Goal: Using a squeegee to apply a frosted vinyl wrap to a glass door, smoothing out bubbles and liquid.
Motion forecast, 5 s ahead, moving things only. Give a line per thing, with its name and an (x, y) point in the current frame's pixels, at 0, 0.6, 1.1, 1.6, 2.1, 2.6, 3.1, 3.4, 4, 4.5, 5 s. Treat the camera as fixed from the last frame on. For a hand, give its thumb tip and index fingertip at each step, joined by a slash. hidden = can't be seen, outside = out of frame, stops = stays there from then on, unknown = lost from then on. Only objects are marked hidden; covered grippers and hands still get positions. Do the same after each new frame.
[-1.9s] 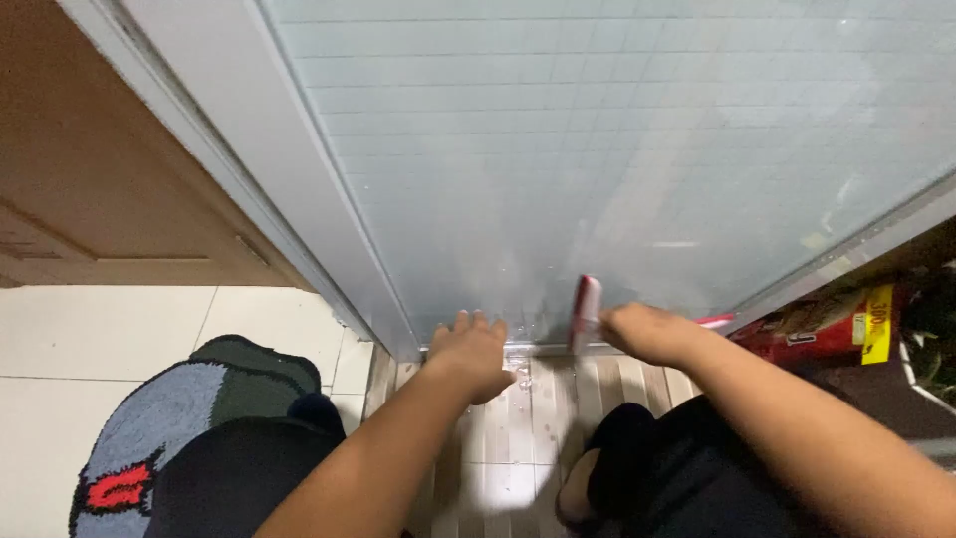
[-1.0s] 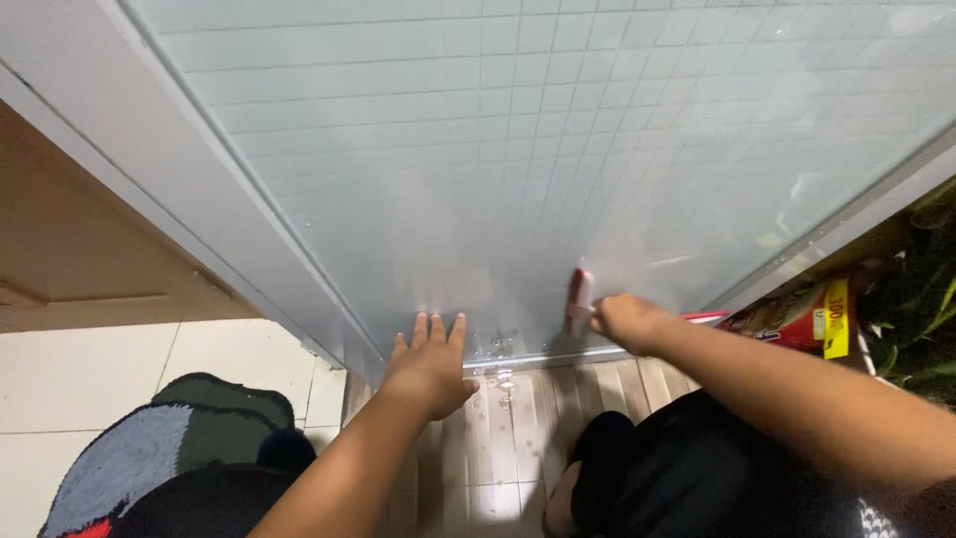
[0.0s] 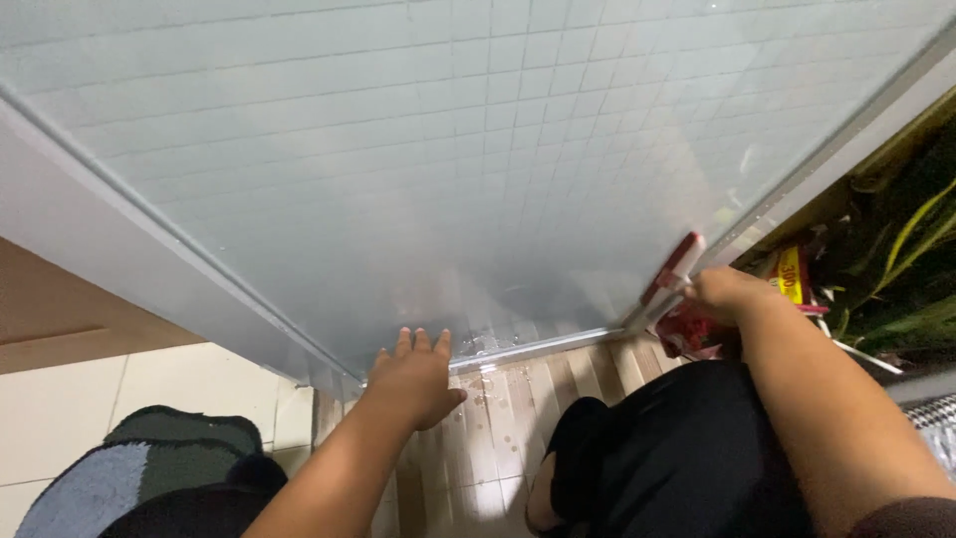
red and white squeegee: (683, 282) (694, 281) (638, 283) (487, 304) (502, 293) (594, 280) (622, 276) (641, 272) (685, 264) (731, 283) (582, 299)
left hand: (456, 395)/(442, 339) (454, 388)/(437, 331) (450, 395)/(436, 342) (444, 392)/(428, 329) (447, 390)/(428, 328) (443, 387)/(426, 329) (442, 388)/(428, 328) (440, 388)/(426, 327) (436, 386)/(422, 325) (451, 383)/(432, 325) (438, 399)/(426, 353)
right hand: (678, 285)/(696, 295) (691, 281)/(702, 298) (642, 313)/(652, 316) (493, 317)/(518, 327) (506, 303)/(529, 315) (596, 292)/(616, 305) (622, 286)/(640, 301) (641, 279)/(662, 298) (690, 275)/(703, 292) (725, 297)/(724, 306) (581, 309)/(601, 323)

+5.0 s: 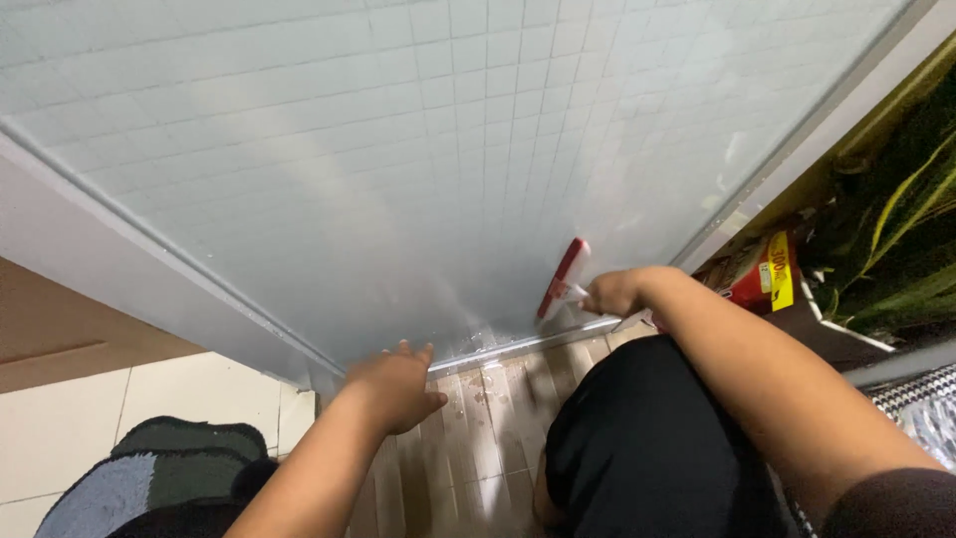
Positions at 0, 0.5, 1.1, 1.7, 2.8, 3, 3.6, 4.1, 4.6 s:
red and white squeegee: (577, 291) (675, 268) (707, 249) (556, 165) outside outside outside outside outside
left hand: (436, 393)/(423, 349) (432, 379)/(418, 332) (430, 349)/(424, 310) (360, 301)/(363, 267) (372, 107)/(349, 74) (440, 120)/(420, 82) (389, 130)/outside (376, 131)/outside (369, 142)/outside
right hand: (575, 301)/(596, 314) (673, 283)/(691, 294) (690, 268)/(715, 287) (559, 152)/(597, 173) (474, 183)/(551, 205) (533, 94)/outside outside outside outside

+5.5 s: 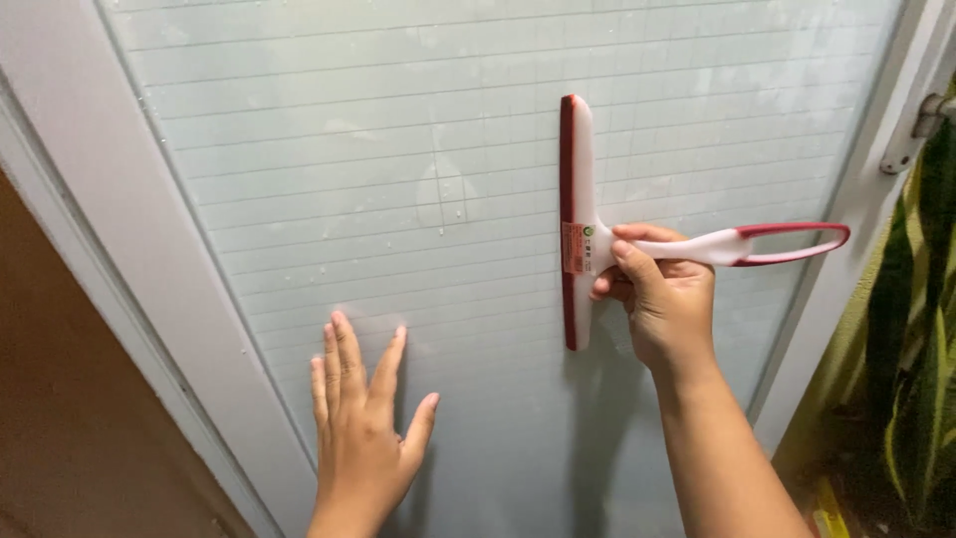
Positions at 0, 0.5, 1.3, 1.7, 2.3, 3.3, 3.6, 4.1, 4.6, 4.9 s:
red and white squeegee: (617, 247) (828, 242) (875, 257) (630, 285) (771, 267) (827, 270) (625, 284) (848, 253) (789, 269) (664, 297)
left hand: (432, 398)/(400, 332) (428, 396)/(393, 333) (430, 399)/(400, 334) (437, 398)/(399, 332) (440, 404)/(403, 338) (433, 409)/(408, 344) (434, 412)/(407, 347) (438, 407)/(415, 352) (459, 381)/(452, 347) (483, 408)/(490, 382)
right hand: (622, 242)/(623, 235) (832, 236)/(838, 231) (877, 251)/(883, 252) (629, 285)/(633, 276) (770, 267)/(778, 259) (826, 270)/(834, 268) (625, 283)/(624, 278) (847, 241)/(855, 241) (796, 266)/(801, 258) (678, 299)/(702, 293)

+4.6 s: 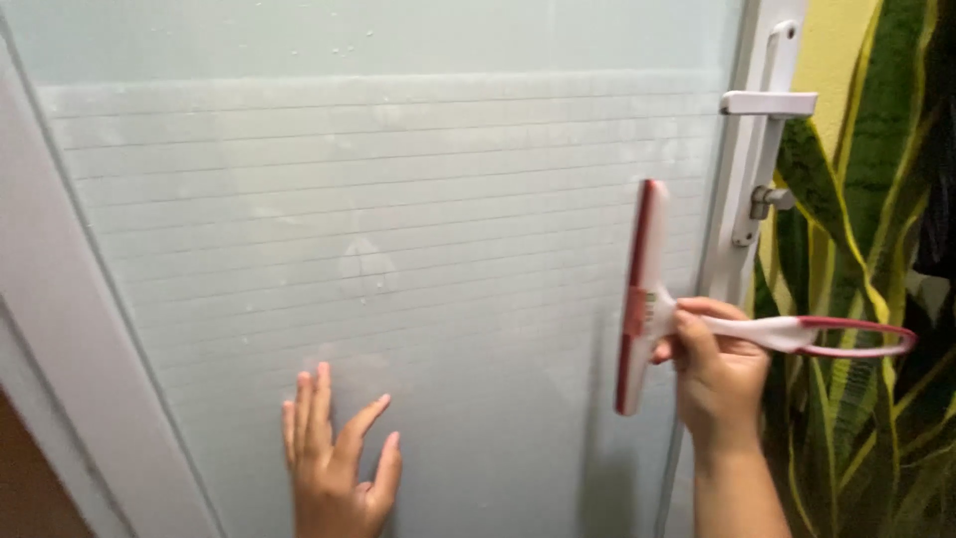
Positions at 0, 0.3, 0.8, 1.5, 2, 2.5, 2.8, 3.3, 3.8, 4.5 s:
red and white squeegee: (675, 317) (565, 345) (519, 342) (369, 321) (350, 310) (150, 355) (113, 367) (232, 378) (144, 391) (317, 304)
left hand: (390, 435)/(383, 401) (411, 461)/(417, 433) (500, 448)/(478, 382) (363, 323)/(370, 300) (344, 306)/(345, 299) (134, 354)/(135, 349) (99, 365)/(104, 361) (217, 387)/(216, 375) (136, 392)/(136, 385) (315, 305)/(311, 296)
right hand: (680, 314)/(684, 307) (577, 347)/(595, 341) (516, 389)/(526, 381) (529, 399)/(518, 357) (521, 393)/(504, 379) (534, 384)/(523, 377) (529, 385)/(518, 386) (521, 388)/(526, 312) (521, 396)/(531, 314) (514, 398)/(525, 314)

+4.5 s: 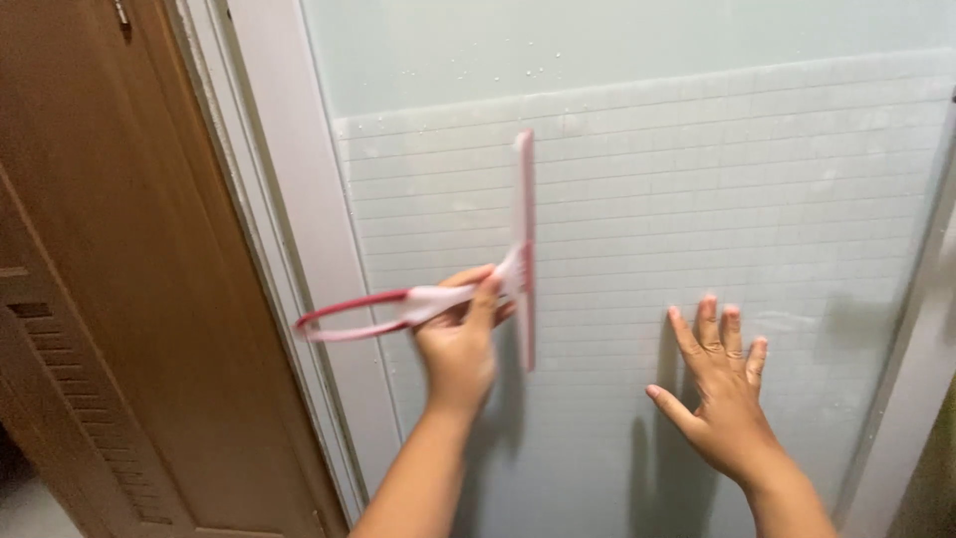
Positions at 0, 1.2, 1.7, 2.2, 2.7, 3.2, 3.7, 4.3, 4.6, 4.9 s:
red and white squeegee: (493, 282) (329, 279) (454, 370) (517, 402) (592, 467) (673, 236) (625, 189) (612, 185) (621, 183) (635, 182)
left hand: (491, 283)/(488, 276) (324, 275)/(324, 274) (441, 374)/(439, 365) (514, 408)/(507, 401) (583, 460)/(589, 473) (527, 275)/(518, 234) (542, 243)/(540, 221) (544, 245)/(538, 231) stops
right hand: (655, 391)/(674, 312) (656, 392)/(673, 316) (618, 397)/(609, 413) (539, 486)/(569, 511) (622, 447)/(611, 453) (646, 228)/(650, 220) (603, 176)/(608, 181) (588, 176)/(596, 183) (599, 174)/(605, 181) (610, 175)/(617, 181)

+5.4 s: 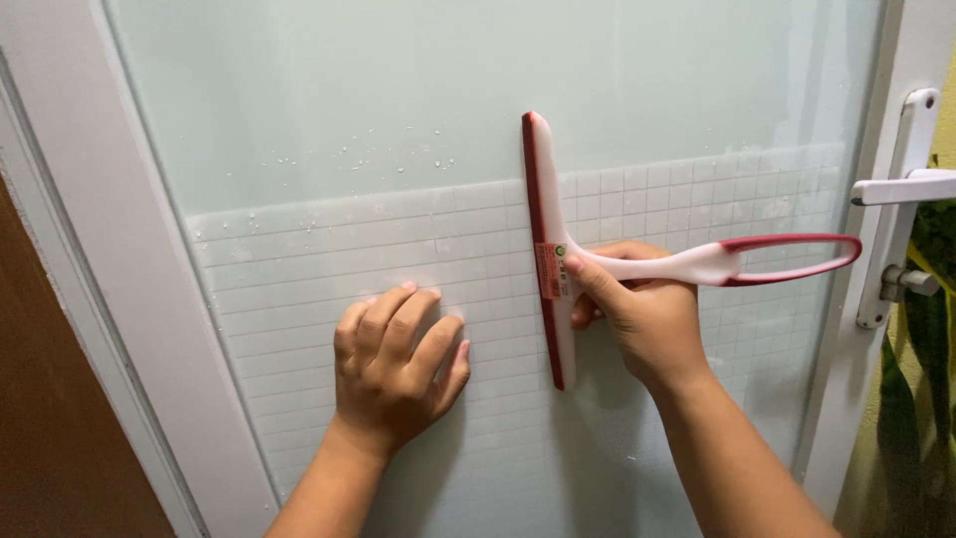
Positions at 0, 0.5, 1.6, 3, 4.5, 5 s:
red and white squeegee: (587, 266) (610, 265) (677, 255) (776, 247) (841, 250) (864, 248)
left hand: (462, 340)/(455, 326) (512, 345)/(510, 315) (693, 331)/(652, 243) (811, 330)/(755, 233) (904, 329)/(824, 231) (927, 325)/(845, 231)
right hand: (565, 259)/(570, 264) (595, 254)/(592, 276) (655, 243)/(659, 271) (753, 234)/(750, 254) (813, 240)/(816, 263) (836, 239)/(833, 258)

